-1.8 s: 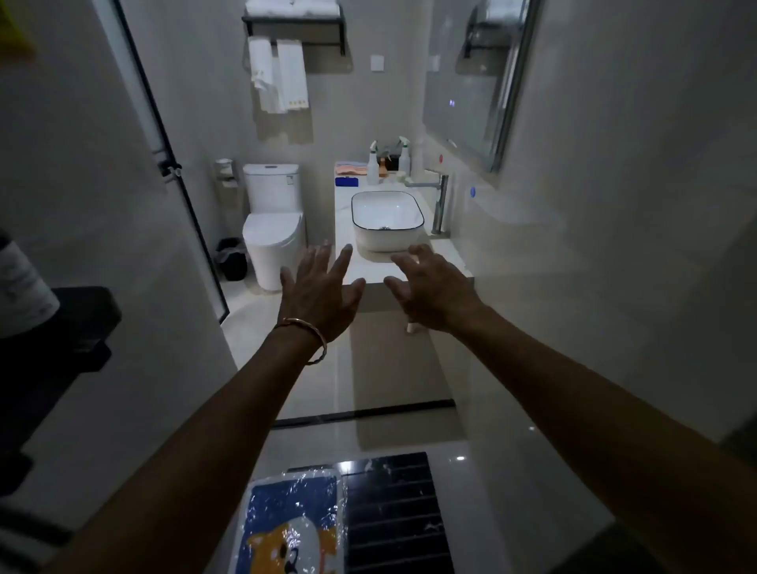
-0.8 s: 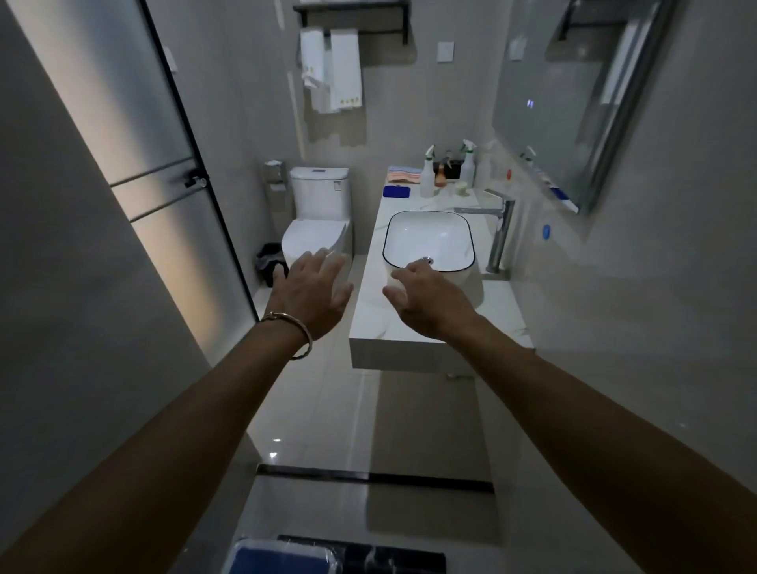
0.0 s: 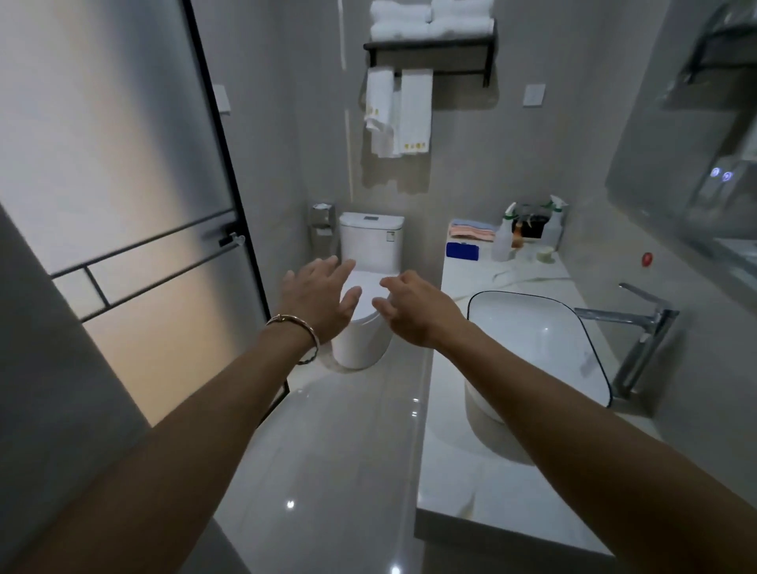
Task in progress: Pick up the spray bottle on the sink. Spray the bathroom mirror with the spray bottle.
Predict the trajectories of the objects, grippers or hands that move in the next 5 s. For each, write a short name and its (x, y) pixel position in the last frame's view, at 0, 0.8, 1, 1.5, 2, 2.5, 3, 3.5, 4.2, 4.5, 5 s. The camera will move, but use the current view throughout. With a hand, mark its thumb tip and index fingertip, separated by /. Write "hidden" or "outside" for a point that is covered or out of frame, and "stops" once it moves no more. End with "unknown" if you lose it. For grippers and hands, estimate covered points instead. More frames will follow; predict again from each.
translucent white spray bottle with green nozzle: (503, 237) (503, 237) (503, 237) (503, 237) (503, 237) (503, 237) (504, 234) (518, 206) (580, 120) (580, 95) (573, 59)
left hand: (355, 287)/(349, 259) (350, 211)/(348, 198) (369, 189)/(373, 177) (439, 187)/(447, 178) (470, 183)/(476, 176) (493, 185)/(500, 182) (487, 201)/(491, 205) (509, 202)/(519, 197) (568, 131)/(575, 114) (568, 108)/(583, 85) (574, 31)/(585, 2)
right hand: (373, 297)/(380, 280) (358, 216)/(363, 208) (393, 194)/(401, 189) (456, 184)/(470, 181) (482, 185)/(492, 182) (506, 199)/(516, 200) (505, 208)/(513, 215) (524, 175)/(527, 179) (570, 84)/(587, 80) (576, 58)/(585, 53) (582, 15)/(584, 17)

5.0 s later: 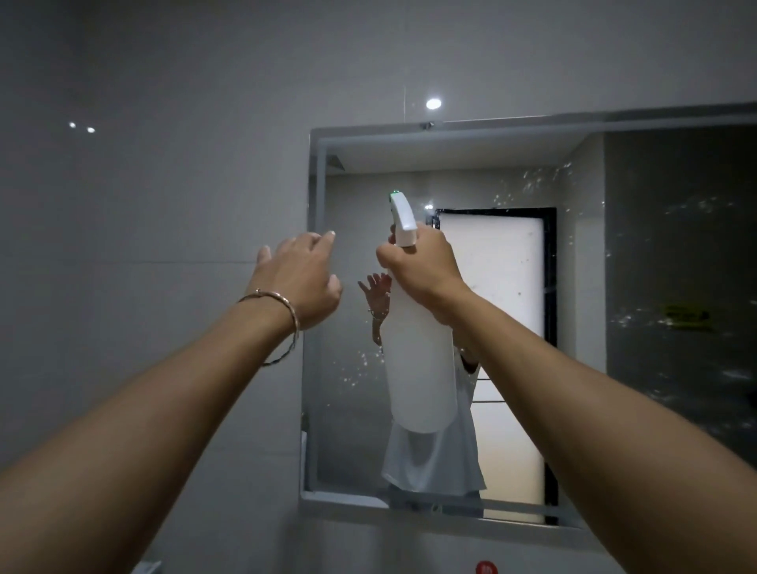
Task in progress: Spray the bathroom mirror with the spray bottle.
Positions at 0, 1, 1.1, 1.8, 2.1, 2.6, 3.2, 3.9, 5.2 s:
translucent white spray bottle with green nozzle: (418, 331) (418, 350) (429, 350) (608, 358) (680, 377) (682, 379) (648, 453) (543, 444) (604, 410)
left hand: (335, 272)/(330, 223) (330, 278)/(331, 243) (341, 274)/(343, 238) (505, 275)/(499, 243) (560, 271)/(550, 236) (548, 276)/(535, 239) (500, 317)/(501, 284) (412, 315)/(401, 289) (452, 290)/(435, 253)
right hand: (380, 250)/(388, 254) (382, 265)/(389, 267) (393, 259)/(400, 265) (570, 266)/(567, 267) (625, 285)/(632, 289) (631, 275)/(628, 280) (600, 336)/(607, 340) (474, 338)/(473, 349) (542, 288)/(524, 294)

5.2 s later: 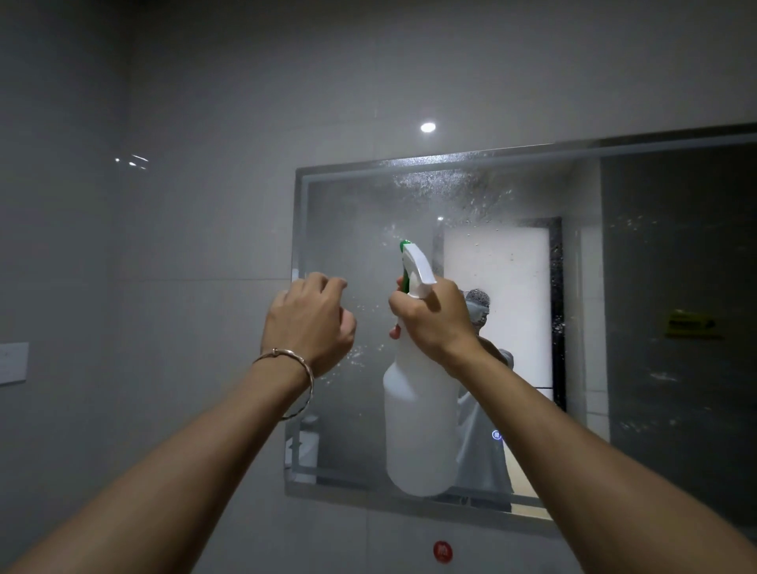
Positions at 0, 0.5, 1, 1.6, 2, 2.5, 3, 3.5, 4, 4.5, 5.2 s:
translucent white spray bottle with green nozzle: (421, 385) (507, 380) (616, 380) (695, 389) (742, 388) outside outside outside outside outside outside
left hand: (345, 303)/(341, 276) (420, 302)/(415, 274) (496, 300)/(486, 277) (557, 295)/(549, 272) (587, 295)/(576, 274) (645, 296)/(632, 270) (723, 306)/(706, 274) outside/(754, 286) outside/(747, 306) outside outside
right hand: (398, 301)/(399, 306) (481, 292)/(484, 295) (568, 289)/(578, 292) (613, 292)/(626, 299) (688, 288)/(692, 285) outside outside outside outside outside outside

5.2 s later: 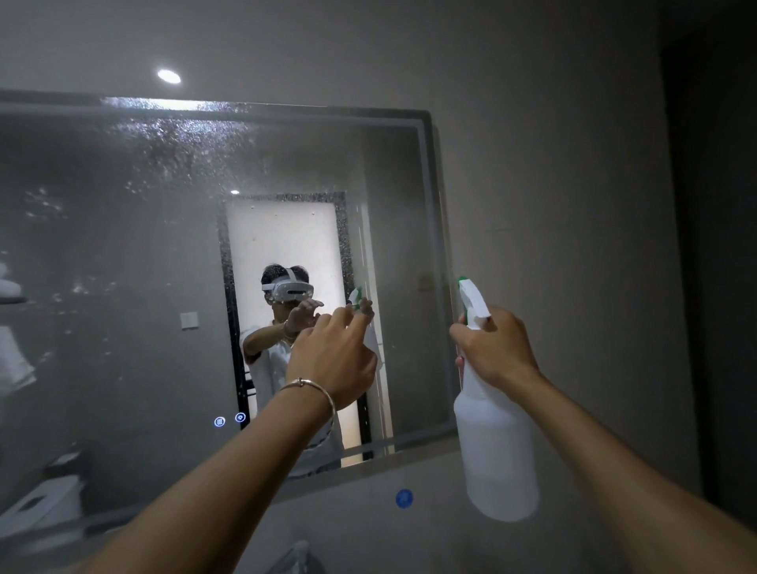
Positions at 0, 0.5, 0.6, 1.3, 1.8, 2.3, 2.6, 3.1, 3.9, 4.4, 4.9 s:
translucent white spray bottle with green nozzle: (490, 413) (478, 419) (466, 415) (273, 459) (165, 485) (36, 521) outside outside outside outside outside
left hand: (375, 340)/(368, 311) (378, 348)/(374, 323) (371, 347)/(368, 324) (182, 381)/(182, 355) (55, 398)/(58, 366) outside outside outside outside outside outside
right hand: (458, 328)/(459, 331) (446, 340)/(447, 341) (432, 341)/(432, 337) (239, 380)/(239, 383) (105, 402)/(126, 407) outside outside outside outside outside outside

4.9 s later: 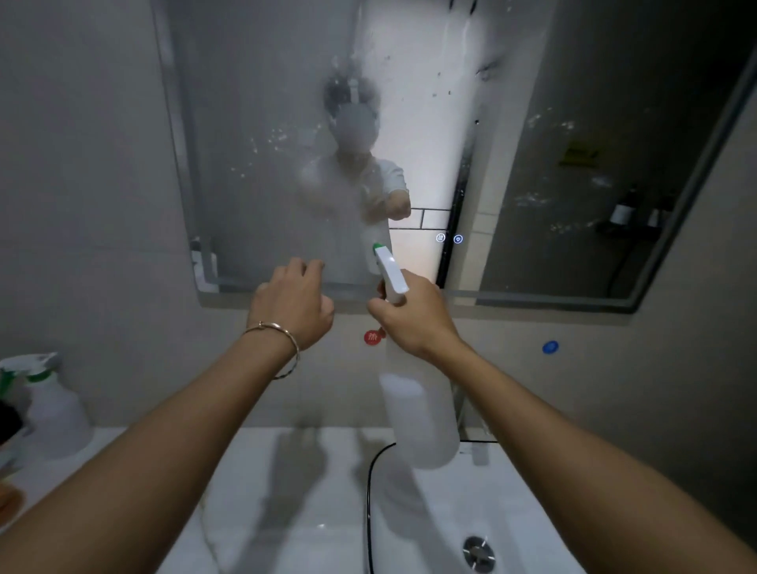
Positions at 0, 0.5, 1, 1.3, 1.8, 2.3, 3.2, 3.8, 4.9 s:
translucent white spray bottle with green nozzle: (415, 373) (508, 362) (673, 377) outside outside outside outside (683, 478) (561, 469)
left hand: (319, 295)/(317, 261) (396, 272)/(388, 239) (536, 275)/(529, 242) (620, 290)/(610, 257) (727, 314)/(714, 283) (751, 348)/(737, 319) (684, 379)/(671, 344) (586, 368)/(570, 337) (463, 355)/(453, 325)
right hand: (377, 301)/(386, 304) (476, 286)/(482, 292) (641, 295)/(635, 297) (726, 317)/(720, 314) outside outside outside (649, 397)/(651, 397) (517, 389)/(523, 400)

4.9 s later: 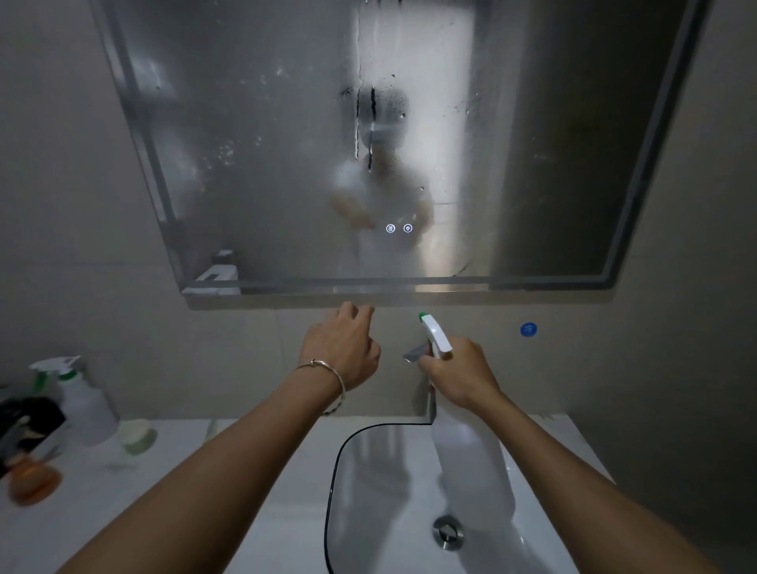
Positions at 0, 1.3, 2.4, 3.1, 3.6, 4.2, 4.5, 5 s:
translucent white spray bottle with green nozzle: (465, 434) (250, 418) (207, 243) (342, 164) (520, 163) (722, 171) outside (685, 100)
left hand: (371, 332)/(368, 305) (134, 365)/(133, 346) (79, 165)/(83, 143) (182, 72)/(183, 48) (387, 68)/(382, 50) (587, 58)/(578, 37) (664, 33)/(655, 6) (548, 51)/(543, 31)
right hand: (429, 362)/(433, 372) (202, 359)/(215, 356) (137, 160)/(166, 174) (296, 66)/(311, 74) (501, 44)/(508, 48) (743, 37)/(751, 31) outside outside

